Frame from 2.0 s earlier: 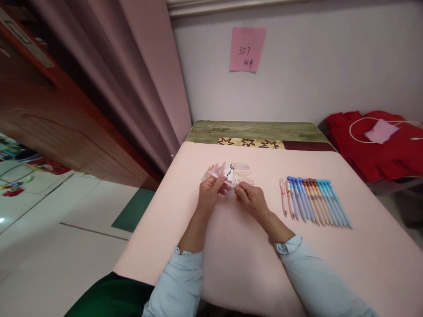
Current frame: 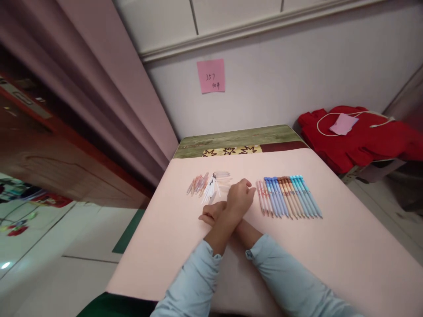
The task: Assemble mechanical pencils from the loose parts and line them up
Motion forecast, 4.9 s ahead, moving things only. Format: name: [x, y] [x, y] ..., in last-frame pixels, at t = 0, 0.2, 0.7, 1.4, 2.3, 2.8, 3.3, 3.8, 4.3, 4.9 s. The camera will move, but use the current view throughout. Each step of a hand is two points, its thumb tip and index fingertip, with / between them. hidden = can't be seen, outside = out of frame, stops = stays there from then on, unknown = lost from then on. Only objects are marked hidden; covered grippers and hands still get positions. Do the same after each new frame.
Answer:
pink patterned upper barrel: hidden hidden hidden [191, 188] [188, 185] [177, 185] [183, 183] [190, 182] [191, 182] [191, 190]
white pencil refill tube: [219, 189] [219, 189] [219, 189] [219, 189] [219, 189] [219, 189] [218, 189] [220, 187] [218, 187] [210, 183]
left hand: [252, 188]/[252, 187] [215, 177]/[216, 176] [187, 187]/[190, 186] [195, 189]/[193, 191] [189, 185]/[188, 187] [178, 184]/[174, 186] [189, 183]/[183, 179] [192, 182]/[195, 184] [193, 182]/[196, 185] [209, 192]/[210, 186]
right hand: [201, 218]/[208, 221] [202, 216]/[209, 219] [202, 218]/[206, 219] [203, 217]/[208, 220] [202, 213]/[206, 217] [237, 178]/[237, 179] [220, 197]/[224, 199] [223, 195]/[227, 196] [223, 194]/[224, 197] [215, 194]/[218, 197]

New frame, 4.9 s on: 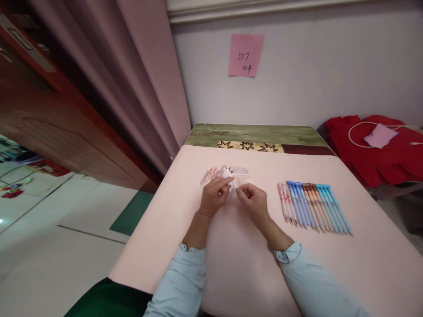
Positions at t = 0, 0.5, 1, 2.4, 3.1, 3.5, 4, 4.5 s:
pink patterned upper barrel: [210, 182] [197, 178] [201, 178] [200, 178] stops
white pencil refill tube: [230, 177] [208, 175] [212, 176] [211, 177] [210, 175] stops
translucent lower barrel: hidden hidden [246, 184] [234, 186] [257, 174] [244, 185] [247, 181] hidden
left hand: [230, 187]/[232, 180] [208, 172]/[209, 174] [212, 173]/[212, 174] [211, 173]/[212, 175] [211, 172]/[210, 174] [204, 171]/[207, 174] stops
right hand: [237, 190]/[238, 194] [260, 179]/[259, 179] [250, 184]/[249, 184] [240, 191]/[236, 189] [258, 178]/[258, 177] [250, 190]/[248, 188] [254, 184]/[253, 182] [253, 178]/[252, 172]

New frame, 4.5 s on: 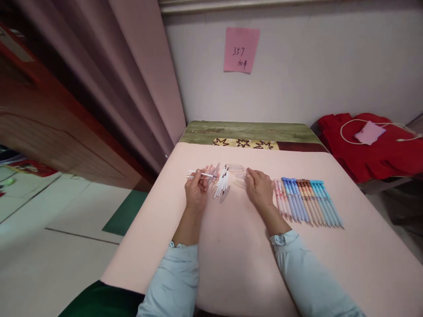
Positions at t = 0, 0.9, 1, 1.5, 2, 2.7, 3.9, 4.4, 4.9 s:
pink patterned upper barrel: [192, 177] [195, 177] [196, 175] [200, 168] [201, 168] [207, 164] [185, 166] [203, 164] [199, 168]
white pencil refill tube: [203, 173] [206, 174] [206, 174] [211, 166] [213, 168] [232, 166] [227, 171] [219, 174] [219, 177]
translucent pink lower barrel: hidden [251, 173] [256, 170] [237, 170] [234, 172] [236, 174] [235, 176] [228, 179] [229, 182]
left hand: [201, 170]/[203, 172] [205, 171]/[207, 173] [207, 171]/[208, 173] [210, 163]/[212, 167] [213, 163]/[213, 167] [217, 164]/[215, 162] [189, 166]/[188, 165] [210, 169]/[208, 165] [206, 171]/[206, 167]
right hand: [249, 176]/[248, 170] [258, 177]/[257, 171] [260, 175]/[255, 173] [243, 174]/[241, 171] [240, 174]/[237, 173] [236, 177]/[236, 177] [236, 179]/[235, 178] [230, 181]/[228, 180] [230, 184]/[229, 183]

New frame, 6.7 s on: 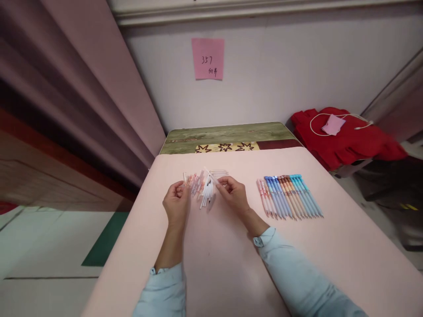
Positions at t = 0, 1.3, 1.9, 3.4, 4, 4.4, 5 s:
white pencil refill tube: [213, 178] [219, 172] [219, 173] [207, 181] [202, 185] hidden hidden
pink patterned upper barrel: hidden hidden hidden [183, 181] [190, 182] stops
left hand: [189, 186]/[184, 183] [198, 176]/[195, 177] [198, 177]/[195, 178] [187, 182]/[191, 179] [195, 183]/[200, 183] [198, 184]/[200, 182] [199, 185]/[201, 182]
right hand: [218, 185]/[218, 183] [221, 183]/[222, 182] [221, 184]/[222, 182] [219, 189]/[218, 188] [217, 191]/[215, 187] [216, 190]/[218, 188] [215, 190]/[215, 193]

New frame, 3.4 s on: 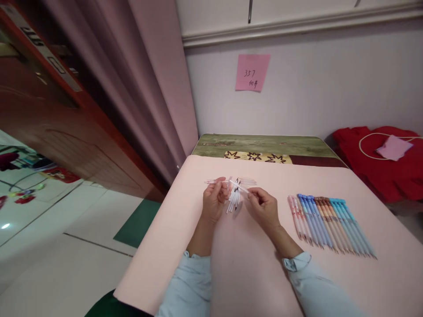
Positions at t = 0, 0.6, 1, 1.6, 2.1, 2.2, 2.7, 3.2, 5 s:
translucent pink lower barrel: [246, 190] [243, 192] [245, 192] [243, 193] [244, 194] [244, 194] [244, 194] [244, 195] [291, 223]
pink patterned upper barrel: [217, 180] [222, 182] [223, 183] [225, 183] [225, 183] [225, 183] [225, 183] [226, 184] [287, 205]
left hand: [221, 182]/[224, 180] [229, 185]/[231, 185] [232, 186]/[232, 184] [232, 187]/[232, 185] [232, 187]/[232, 185] [232, 187]/[232, 185] [233, 188]/[233, 186] [234, 188]/[234, 186] [299, 198]/[298, 196]

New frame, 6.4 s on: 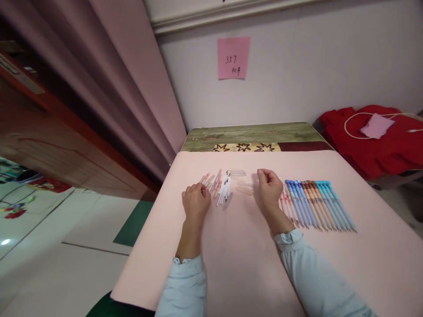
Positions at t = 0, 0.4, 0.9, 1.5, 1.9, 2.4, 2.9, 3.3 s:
peach patterned upper barrel: hidden [204, 183] [191, 178] [214, 198] [216, 199] [216, 198] [217, 196] [219, 196]
clear lower barrel: hidden hidden hidden hidden hidden [240, 175] [242, 173] [248, 176]
left hand: [205, 191]/[206, 192] [204, 190]/[206, 191] [196, 180]/[194, 181] [217, 203]/[214, 206] [215, 204]/[216, 207] [216, 205]/[216, 206] [215, 199]/[218, 196] [215, 198]/[217, 193]
right hand: [260, 171]/[258, 173] [251, 178]/[248, 179] [244, 181]/[243, 181] [242, 182]/[243, 179] [243, 181]/[244, 182] [246, 179]/[243, 174] [250, 175]/[247, 173] [257, 170]/[253, 173]

